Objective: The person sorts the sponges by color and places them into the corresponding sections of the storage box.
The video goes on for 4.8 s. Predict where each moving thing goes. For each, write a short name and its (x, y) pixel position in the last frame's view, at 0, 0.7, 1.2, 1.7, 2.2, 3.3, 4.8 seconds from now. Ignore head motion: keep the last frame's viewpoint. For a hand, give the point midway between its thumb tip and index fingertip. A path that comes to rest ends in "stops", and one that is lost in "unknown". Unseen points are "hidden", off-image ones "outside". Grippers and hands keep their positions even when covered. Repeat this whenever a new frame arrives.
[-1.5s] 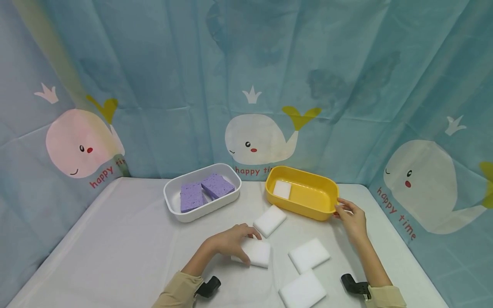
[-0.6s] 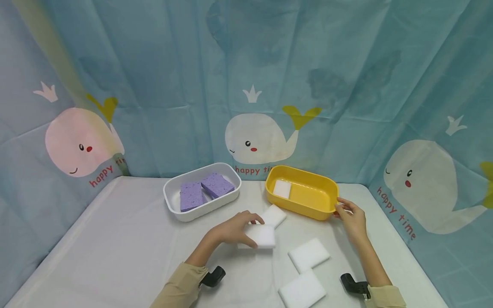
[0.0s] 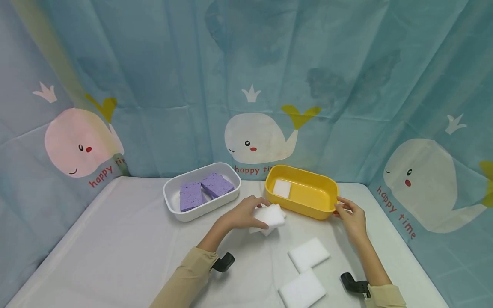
white rectangular sponge: (268, 217) (277, 197) (283, 186) (287, 181) (290, 176) (287, 189) (287, 189)
left hand: (264, 219) (272, 197) (278, 188) (282, 182) (285, 179) (284, 176) (272, 191)

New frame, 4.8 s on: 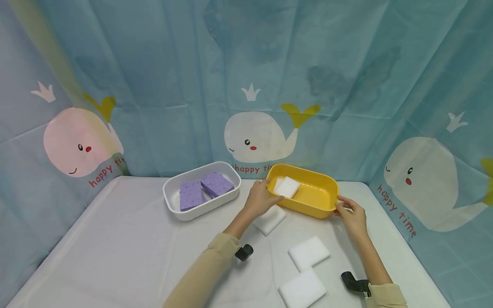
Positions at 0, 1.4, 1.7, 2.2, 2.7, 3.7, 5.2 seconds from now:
white rectangular sponge: (270, 220) (272, 218) (272, 218) (273, 218) (278, 220) (290, 209) (310, 186)
left hand: (272, 190) (267, 218) (267, 220) (268, 220) (273, 223) (285, 211) (304, 192)

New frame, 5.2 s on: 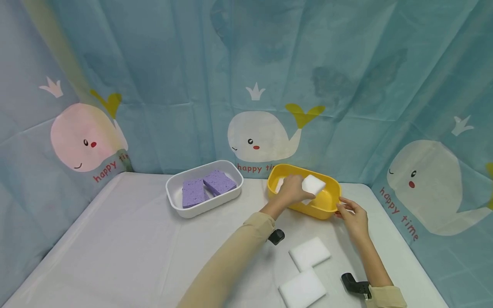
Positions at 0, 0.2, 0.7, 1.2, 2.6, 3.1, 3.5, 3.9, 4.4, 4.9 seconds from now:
white rectangular sponge: (312, 187) (315, 184) (317, 184) (313, 197) stops
left hand: (306, 193) (308, 192) (313, 191) (315, 190) (309, 212) (301, 239) (305, 268) (306, 283) (308, 293) (308, 296)

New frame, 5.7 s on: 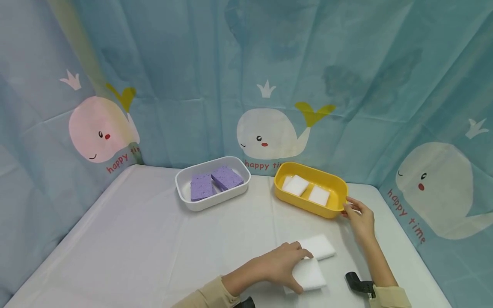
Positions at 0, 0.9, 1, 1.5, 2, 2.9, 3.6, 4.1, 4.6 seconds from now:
white rectangular sponge: (307, 275) (308, 257) (309, 256) (314, 243) (316, 229) (321, 210) (328, 196) (326, 186) (326, 183)
left hand: (304, 279) (304, 261) (304, 259) (309, 246) (312, 232) (316, 213) (323, 201) (322, 193) (323, 192)

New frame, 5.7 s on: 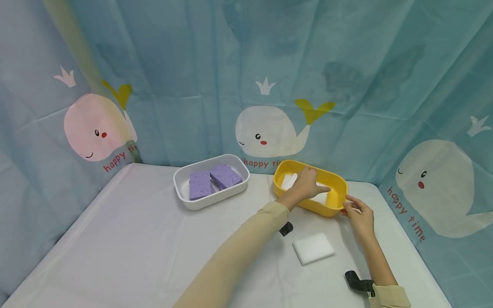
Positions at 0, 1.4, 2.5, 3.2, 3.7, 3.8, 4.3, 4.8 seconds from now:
white rectangular sponge: (313, 248) (313, 248) (317, 247) (317, 247) (315, 243) (314, 243) (311, 237) (313, 225)
left hand: (321, 183) (325, 219) (316, 248) (315, 250) (311, 246) (311, 246) (308, 240) (310, 229)

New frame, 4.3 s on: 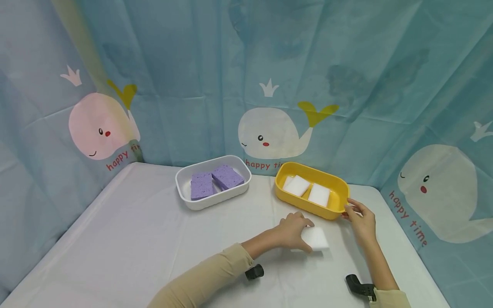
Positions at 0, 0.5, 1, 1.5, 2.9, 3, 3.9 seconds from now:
white rectangular sponge: (313, 239) (314, 227) (318, 216) (319, 204) (313, 181) (313, 180) (310, 187)
left hand: (309, 242) (311, 231) (314, 218) (315, 206) (310, 181) stops

